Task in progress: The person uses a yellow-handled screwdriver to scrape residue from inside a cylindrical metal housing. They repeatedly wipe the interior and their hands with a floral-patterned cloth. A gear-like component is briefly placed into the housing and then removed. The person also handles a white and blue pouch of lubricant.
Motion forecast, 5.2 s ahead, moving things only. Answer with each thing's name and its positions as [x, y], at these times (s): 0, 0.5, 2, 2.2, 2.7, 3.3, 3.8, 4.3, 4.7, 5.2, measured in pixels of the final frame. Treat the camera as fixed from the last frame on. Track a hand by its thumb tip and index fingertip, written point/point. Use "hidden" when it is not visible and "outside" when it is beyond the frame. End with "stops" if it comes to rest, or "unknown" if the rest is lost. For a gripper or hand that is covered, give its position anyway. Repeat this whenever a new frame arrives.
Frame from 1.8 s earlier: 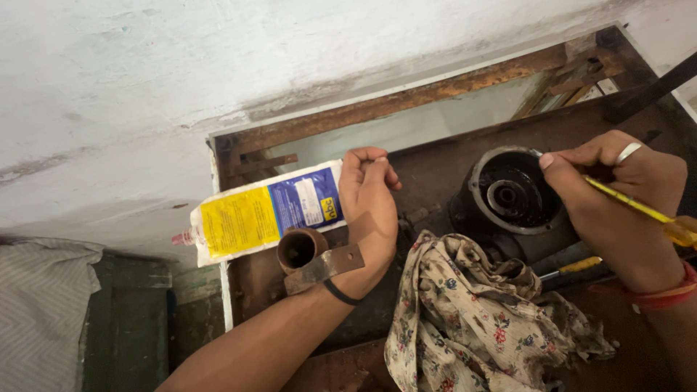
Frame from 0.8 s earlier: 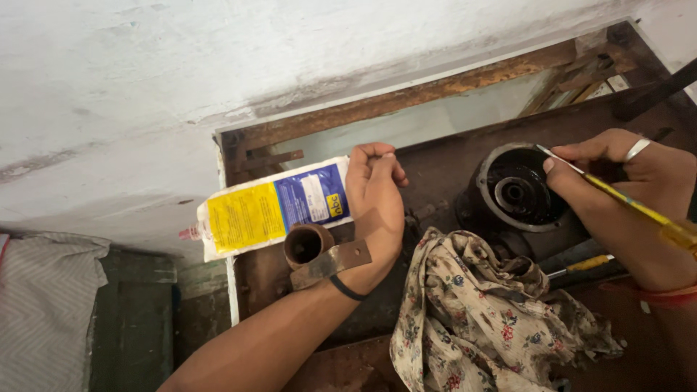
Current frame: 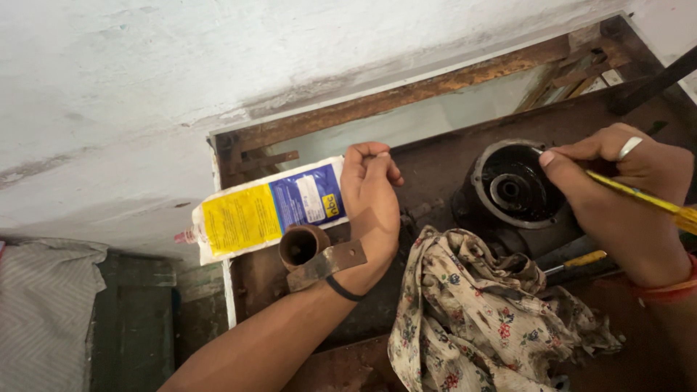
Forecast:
yellow-handled screwdriver: [660, 205] [661, 207] outside [686, 138] [597, 133] [614, 138] stops
floral-patterned cloth: [485, 316] [485, 316] [485, 316] [525, 347] [523, 345] [533, 320] [550, 296] [530, 290] [531, 288] [554, 272]
left hand: [384, 154]/[387, 152] [384, 153]/[387, 150] [514, 248]/[494, 245] [527, 295]/[518, 270] [522, 261]/[546, 256] [484, 206]/[478, 206] [539, 266]/[538, 203] [503, 224]/[509, 145] [488, 255]/[484, 227] [527, 249]/[519, 169]
right hand: [549, 152]/[560, 158] [556, 145]/[565, 150] [695, 123]/[696, 121] [676, 149]/outside [638, 158]/[639, 145] [565, 236]/[572, 202] [582, 158]/[588, 145] [596, 301]/[564, 243] [553, 282]/[541, 213] [602, 136]/[605, 117]

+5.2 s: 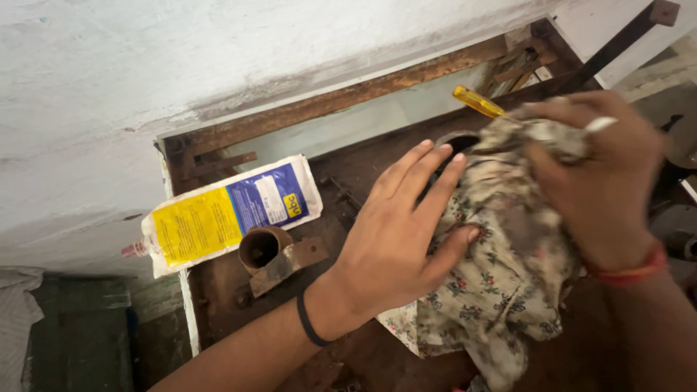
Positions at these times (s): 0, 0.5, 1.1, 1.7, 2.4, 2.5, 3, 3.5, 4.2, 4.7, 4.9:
floral-patterned cloth: [495, 250] [497, 258] [497, 250] [504, 255] [484, 280] [486, 275] [465, 291] [466, 296] [456, 316] [463, 329] [463, 329]
left hand: [473, 232]/[460, 157] [466, 232]/[456, 177] [456, 232]/[460, 181] [453, 234]/[471, 208] [414, 188]/[420, 172] [413, 183]/[416, 166] [417, 182]/[421, 169] [420, 182]/[421, 170] [423, 183]/[430, 155] [417, 171]/[419, 165] [441, 192]/[433, 175]
right hand: [529, 124]/[530, 106] [473, 134]/[486, 118] [504, 155]/[534, 151] [526, 144]/[551, 141] [493, 216]/[515, 213] [502, 192]/[523, 200] [474, 229]/[478, 213] [470, 238]/[485, 215] [446, 323]/[432, 291] [521, 181]/[527, 147] [585, 131]/[592, 128]

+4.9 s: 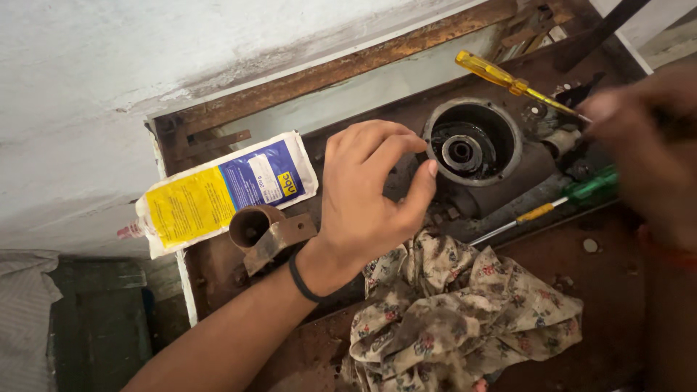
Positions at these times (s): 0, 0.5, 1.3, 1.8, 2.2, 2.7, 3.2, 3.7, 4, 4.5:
yellow-handled screwdriver: [528, 93] [541, 92] [565, 60] [510, 81] stops
left hand: [430, 167]/[420, 149] [428, 173]/[417, 131] [417, 180]/[408, 129] [384, 152]/[388, 131] [384, 150]/[388, 132] [382, 149]/[385, 131] [400, 162]/[394, 131] [390, 169]/[393, 134] [399, 172]/[398, 147] [403, 201]/[419, 188]
right hand: [591, 96]/[599, 93] [587, 101]/[587, 86] [591, 99]/[601, 86] [573, 147]/[552, 129] [601, 71]/[576, 78] [597, 76]/[596, 95] [577, 92]/[577, 88] [544, 108]/[528, 76] [598, 96]/[601, 92] [459, 302]/[485, 285]

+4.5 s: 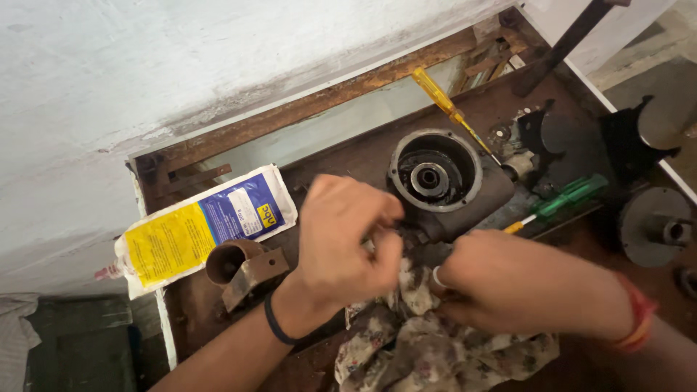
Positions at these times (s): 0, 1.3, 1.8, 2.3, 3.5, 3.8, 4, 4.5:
floral-patterned cloth: [436, 338] [497, 290] [489, 266] [502, 271] [491, 299] [501, 286] [471, 292] [454, 336]
left hand: [379, 228]/[393, 216] [442, 271]/[454, 229] [433, 250]/[444, 223] [439, 288]/[475, 217] [450, 302]/[460, 193] [468, 318]/[465, 195] [444, 328]/[448, 203] outside/[452, 344]
right hand: [440, 322]/[464, 304] [449, 150]/[455, 122] [476, 171]/[481, 127] [649, 126]/[537, 94] [544, 281]/[536, 249] [544, 220]/[539, 180] [502, 331]/[483, 280] [497, 329]/[480, 305]

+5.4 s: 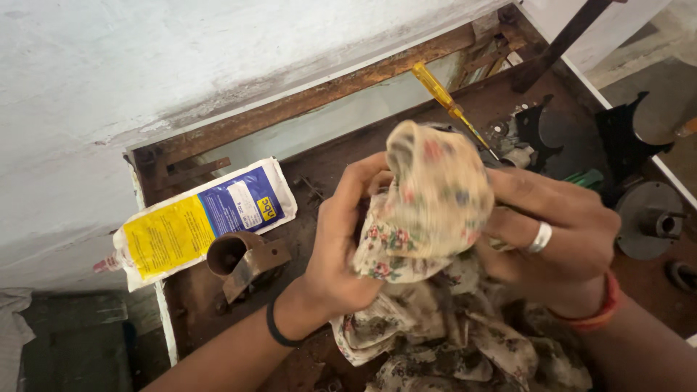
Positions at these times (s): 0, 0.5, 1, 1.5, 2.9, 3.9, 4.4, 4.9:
floral-patterned cloth: [441, 261] [405, 288] [460, 304] [478, 214] [439, 210] [436, 290] [456, 314] [451, 318]
left hand: [426, 257]/[407, 170] [409, 207]/[409, 180] [435, 286]/[416, 261] [436, 252]/[432, 217] [399, 203]/[356, 134] [442, 307]/[464, 242] [434, 340]/[472, 287] [467, 359]/[467, 333]
right hand: [457, 213]/[461, 219] [402, 290]/[396, 254] [532, 231]/[548, 213] [541, 130]/[536, 117] [497, 144]/[494, 134] [450, 317]/[459, 285] [538, 155]/[548, 187] [484, 138]/[505, 156]

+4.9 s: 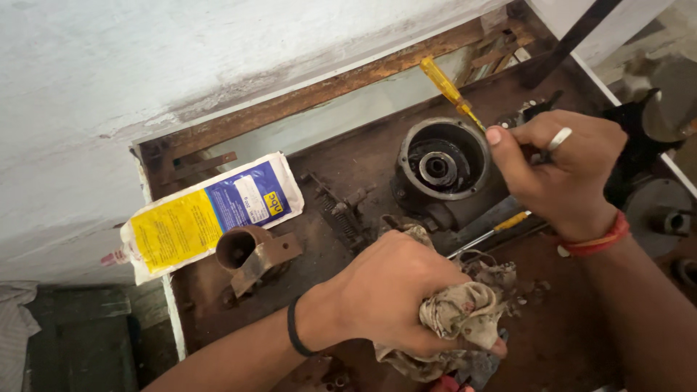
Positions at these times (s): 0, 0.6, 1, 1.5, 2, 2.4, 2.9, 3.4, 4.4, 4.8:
floral-patterned cloth: [457, 310] [459, 310] [455, 326] [461, 291] [455, 267] [451, 288] [451, 288] [468, 374] outside [548, 349]
left hand: [475, 352]/[474, 326] [463, 330]/[469, 305] [457, 365]/[486, 326] [414, 217]/[399, 157] [391, 211]/[375, 157] [381, 167]/[357, 122] [374, 202]/[368, 165] [382, 198]/[348, 151] [287, 107]/[446, 54] [337, 145]/[425, 112]
right hand: [494, 128]/[515, 146] [497, 126]/[518, 147] [513, 113]/[517, 116] [447, 222]/[473, 113] [444, 185]/[474, 108] [437, 168]/[482, 91] [481, 219]/[530, 117] [499, 356]/[508, 286] unknown

